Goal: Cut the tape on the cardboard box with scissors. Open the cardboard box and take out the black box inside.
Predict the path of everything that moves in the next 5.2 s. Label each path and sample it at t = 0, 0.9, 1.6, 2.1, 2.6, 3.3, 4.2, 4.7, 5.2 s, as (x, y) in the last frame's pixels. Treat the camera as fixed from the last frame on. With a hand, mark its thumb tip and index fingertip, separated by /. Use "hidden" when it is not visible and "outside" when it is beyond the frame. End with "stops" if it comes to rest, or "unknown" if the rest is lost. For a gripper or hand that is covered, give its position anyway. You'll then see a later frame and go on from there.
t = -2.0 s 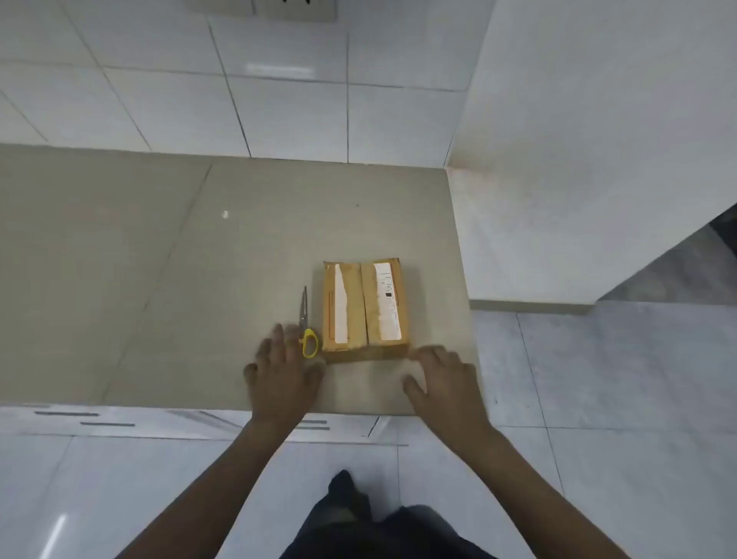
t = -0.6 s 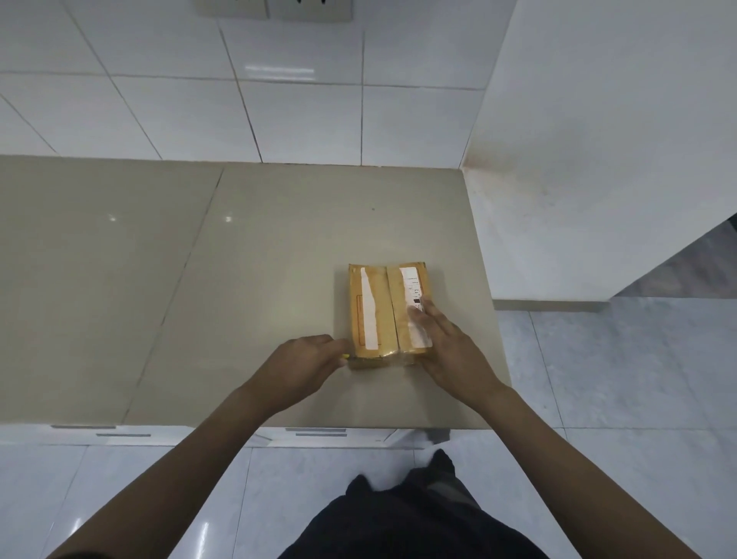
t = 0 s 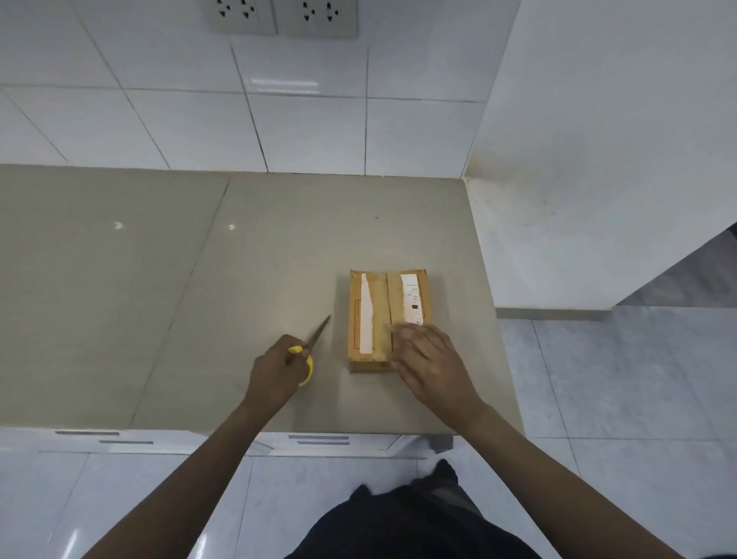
yellow-handled scissors: (307, 347) (317, 367) stops
brown cardboard box: (389, 318) (389, 318) (389, 318) (396, 325) (393, 328) (397, 331) (398, 335) (396, 326) (402, 329)
small black box: hidden hidden hidden hidden hidden hidden (390, 302) (390, 302) (405, 316)
strip of clear tape: (389, 313) (499, 284) (506, 319) hidden hidden hidden hidden hidden hidden
left hand: (301, 355)/(303, 351) (404, 344)/(370, 301) (406, 342)/(374, 301) (412, 375)/(367, 288) (325, 344)/(315, 303) (350, 315)/(354, 317) (379, 379)/(354, 308) stops
right hand: (392, 360)/(391, 346) (511, 292)/(510, 290) (470, 355)/(471, 338) (431, 361)/(438, 344) (445, 327)/(455, 300) (445, 313)/(427, 335) (406, 301)/(418, 288) (407, 325)/(414, 296) (418, 331)/(426, 307)

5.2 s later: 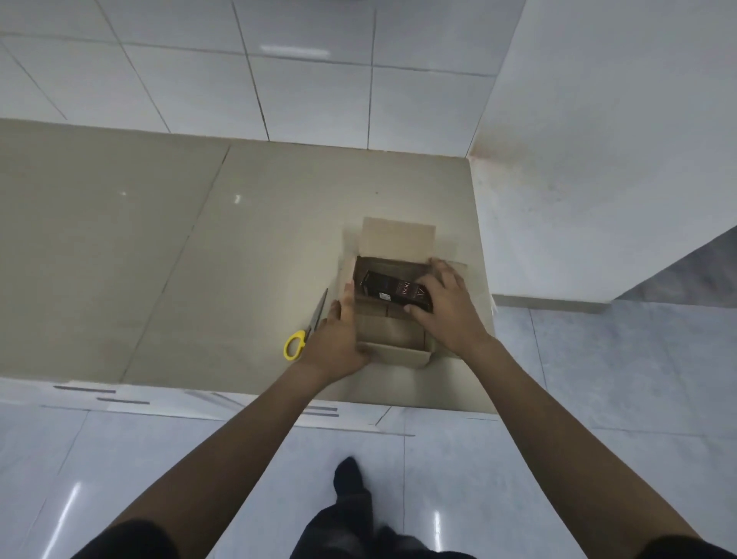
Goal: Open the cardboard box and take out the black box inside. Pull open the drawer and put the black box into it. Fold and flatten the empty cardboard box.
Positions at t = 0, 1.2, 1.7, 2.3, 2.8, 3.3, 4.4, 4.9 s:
brown cardboard box: (393, 303) (401, 281) (401, 281) (401, 281) (401, 281) (401, 281) (401, 281) (391, 276)
small black box: (396, 290) (292, 371) (296, 370) (278, 445) (310, 443) hidden hidden hidden
white drawer: (309, 407) (309, 407) (290, 410) (269, 464) (269, 464) (287, 417) (292, 403) (292, 403)
left hand: (366, 352)/(347, 279) (267, 405)/(296, 410) (256, 404)/(296, 407) (239, 477)/(280, 482) (234, 484)/(279, 476) (262, 410)/(290, 417) (308, 348)/(308, 321) (289, 364)/(300, 343)
right hand: (408, 306)/(418, 283) (306, 381)/(318, 355) (308, 379)/(324, 356) (296, 457)/(300, 437) (317, 441)/(320, 425) (315, 459)/(306, 445) (365, 367)/(369, 329) (356, 312)/(337, 281)

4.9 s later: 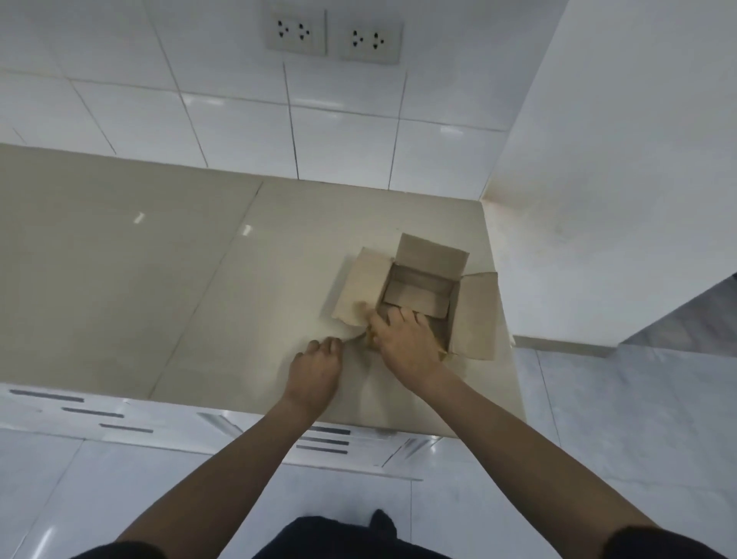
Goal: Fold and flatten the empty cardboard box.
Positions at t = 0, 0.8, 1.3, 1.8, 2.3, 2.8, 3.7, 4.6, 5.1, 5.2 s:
yellow-handled scissors: (342, 343) (341, 307) (345, 347) (349, 337) (282, 307) (275, 321) stops
brown cardboard box: (417, 303) (402, 302) (388, 308) stops
strip of clear tape: hidden (408, 290) (390, 308) (386, 307) (386, 307) (381, 317) (459, 277) hidden hidden hidden
left hand: (315, 386)/(327, 365) (337, 309)/(364, 282) (342, 349)/(355, 342) (335, 358)/(330, 351) (279, 326)/(277, 317) (355, 315)/(342, 286) (403, 331)/(381, 296) (395, 327)/(372, 295) (392, 317)/(373, 281) (382, 318)/(358, 279)
right hand: (383, 337)/(366, 306) (433, 337)/(449, 326) (428, 369)/(435, 319) (414, 350)/(403, 316) (388, 355)/(391, 342) (397, 329)/(395, 337) (499, 277)/(486, 269) (459, 416)/(465, 392) (418, 407)/(426, 390) (419, 384)/(425, 364)

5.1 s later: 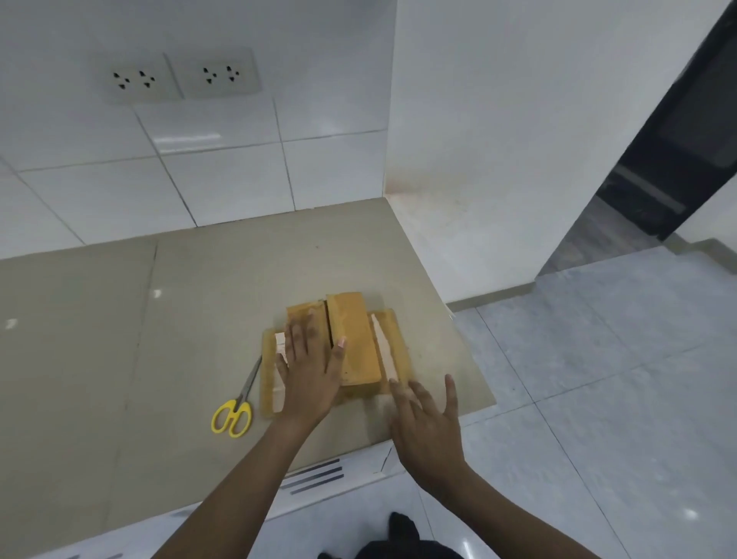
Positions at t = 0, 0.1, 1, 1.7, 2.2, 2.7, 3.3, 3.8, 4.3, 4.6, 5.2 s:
brown cardboard box: (334, 349) (334, 349) (326, 343) (318, 352) (317, 354) (317, 339) (318, 324) (325, 306) (324, 346) (327, 357) (333, 347)
left hand: (340, 339)/(310, 311) (331, 344)/(294, 314) (265, 371)/(278, 361) (274, 360)/(244, 347) (285, 369)/(241, 349) (282, 371)/(246, 348) (266, 335)/(274, 315) (266, 340)/(285, 311) (281, 409)/(302, 383) (317, 381)/(292, 337) (314, 349)/(296, 334)
right hand: (392, 413)/(394, 392) (386, 392)/(385, 371) (401, 309)/(383, 310) (340, 342)/(335, 357) (334, 366)/(350, 385) (340, 296)/(337, 281) (378, 282)/(362, 271) (401, 296)/(398, 275) (400, 366)/(409, 356) (357, 350)/(359, 315) (353, 320)/(362, 298)

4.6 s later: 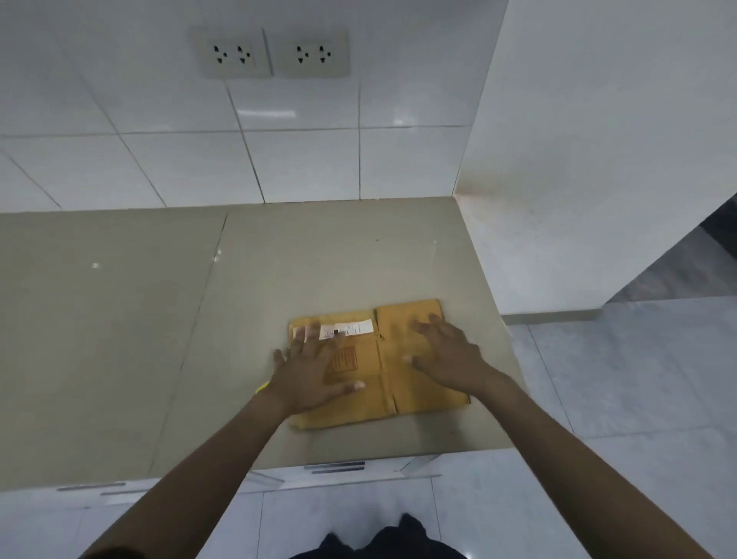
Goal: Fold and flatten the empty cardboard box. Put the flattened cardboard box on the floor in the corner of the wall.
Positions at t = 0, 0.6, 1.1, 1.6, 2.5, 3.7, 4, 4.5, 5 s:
brown cardboard box: (379, 364) (381, 356) (377, 354) (391, 349) (622, 428) (614, 317) (571, 326) (518, 344) (511, 346)
left hand: (361, 381)/(341, 331) (361, 347)/(345, 327) (324, 340)/(285, 346) (316, 318)/(308, 327) (533, 376)/(516, 374) (572, 299)/(570, 299) (540, 308)/(528, 309) (497, 336)/(498, 340) (496, 346)/(492, 342)
right hand: (405, 358)/(412, 320) (404, 324)/(417, 302) (422, 335)/(443, 311) (456, 319)/(467, 300) (721, 415)/(722, 395) (653, 305)/(649, 299) (601, 315)/(596, 313) (539, 336)/(535, 333) (527, 348)/(527, 341)

